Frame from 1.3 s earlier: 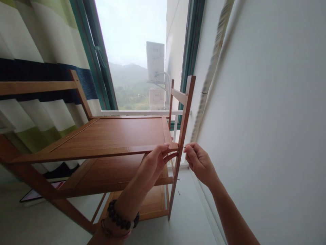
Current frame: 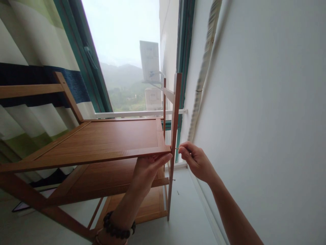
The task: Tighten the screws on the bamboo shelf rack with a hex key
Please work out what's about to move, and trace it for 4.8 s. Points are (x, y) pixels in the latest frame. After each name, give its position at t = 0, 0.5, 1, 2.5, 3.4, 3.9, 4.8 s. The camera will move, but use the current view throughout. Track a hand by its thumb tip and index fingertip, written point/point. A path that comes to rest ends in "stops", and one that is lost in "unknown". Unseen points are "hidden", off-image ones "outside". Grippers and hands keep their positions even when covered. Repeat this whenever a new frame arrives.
right hand: (181, 150)/(179, 155) (182, 150)/(180, 154) (182, 149)/(180, 153) (177, 151)/(176, 157) (179, 147)/(180, 159) (177, 148)/(178, 157) (196, 151)/(192, 153)

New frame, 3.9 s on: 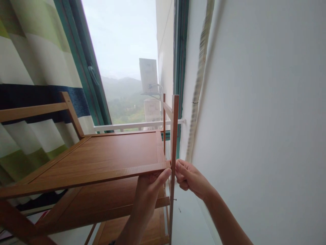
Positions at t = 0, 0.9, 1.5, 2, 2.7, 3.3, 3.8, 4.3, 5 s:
metal hex key: hidden (194, 165) (190, 159) (185, 159) (181, 165) (180, 168) (185, 167) stops
left hand: (172, 167)/(175, 161) (176, 170)/(172, 164) (175, 169)/(173, 164) (175, 170)/(172, 164) (171, 168)/(169, 167) (173, 173)/(170, 169) (173, 172)/(169, 172) (174, 173)/(169, 168) (173, 173)/(167, 168)
right hand: (177, 163)/(179, 172) (196, 165)/(193, 167) (192, 165)/(187, 160) (195, 163)/(188, 162) (191, 165)/(186, 167) (188, 169)/(185, 175) (196, 167)/(186, 165) (193, 158)/(190, 169) (193, 162)/(186, 162)

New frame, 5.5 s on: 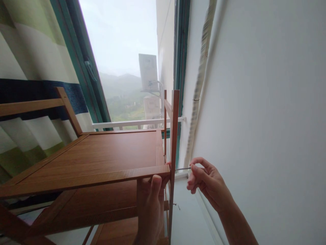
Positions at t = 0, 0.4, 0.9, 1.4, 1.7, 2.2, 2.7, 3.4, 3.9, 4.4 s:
left hand: (159, 174)/(160, 164) (158, 166)/(168, 170) (161, 168)/(175, 170) (161, 168)/(174, 169) (161, 168)/(175, 170) (161, 168)/(174, 169) (161, 168)/(174, 167) (161, 169)/(174, 169) (160, 169)/(171, 168) (160, 169)/(170, 170)
right hand: (193, 166)/(191, 167) (198, 165)/(192, 164) (195, 161)/(191, 171) (193, 163)/(190, 167) (192, 163)/(189, 162) (197, 169)/(192, 166) (191, 157)/(190, 171) (194, 163)/(193, 177) (195, 163)/(192, 170) (195, 164)/(188, 163)

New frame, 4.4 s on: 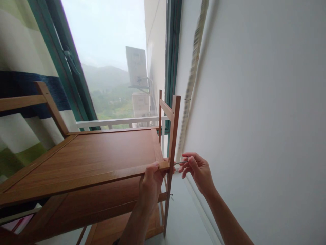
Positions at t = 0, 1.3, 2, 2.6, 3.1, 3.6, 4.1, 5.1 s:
right hand: (190, 158)/(183, 158) (186, 155)/(184, 164) (188, 161)/(191, 173) (187, 155)/(184, 161) (190, 161)/(188, 178) (195, 163)/(186, 163) (187, 156)/(184, 165) (192, 165)/(186, 166)

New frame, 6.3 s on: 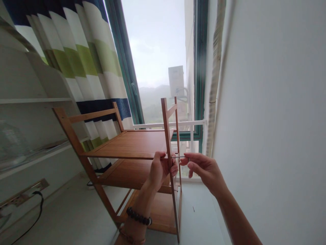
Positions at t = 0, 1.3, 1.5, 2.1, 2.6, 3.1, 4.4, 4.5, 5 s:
left hand: (167, 152)/(174, 161) (167, 153)/(172, 164) (167, 153)/(172, 165) (167, 152)/(172, 165) (166, 153)/(172, 164) (159, 147)/(176, 148) (164, 153)/(178, 149) stops
right hand: (188, 164)/(184, 157) (188, 156)/(186, 161) (188, 167)/(185, 157) (189, 151)/(186, 152) (187, 155)/(187, 173) (186, 161)/(185, 161) (189, 157)/(184, 157) (188, 157)/(185, 165) (190, 160)/(187, 157)

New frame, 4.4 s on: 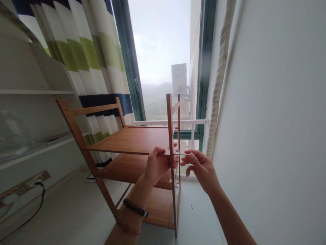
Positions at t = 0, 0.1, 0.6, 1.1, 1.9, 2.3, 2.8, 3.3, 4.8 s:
right hand: (191, 154)/(186, 154) (190, 155)/(186, 162) (192, 157)/(189, 155) (191, 150)/(188, 160) (190, 155)/(189, 160) (188, 153)/(194, 170) (191, 162)/(189, 156) (191, 151)/(190, 161) (189, 164)/(186, 156)

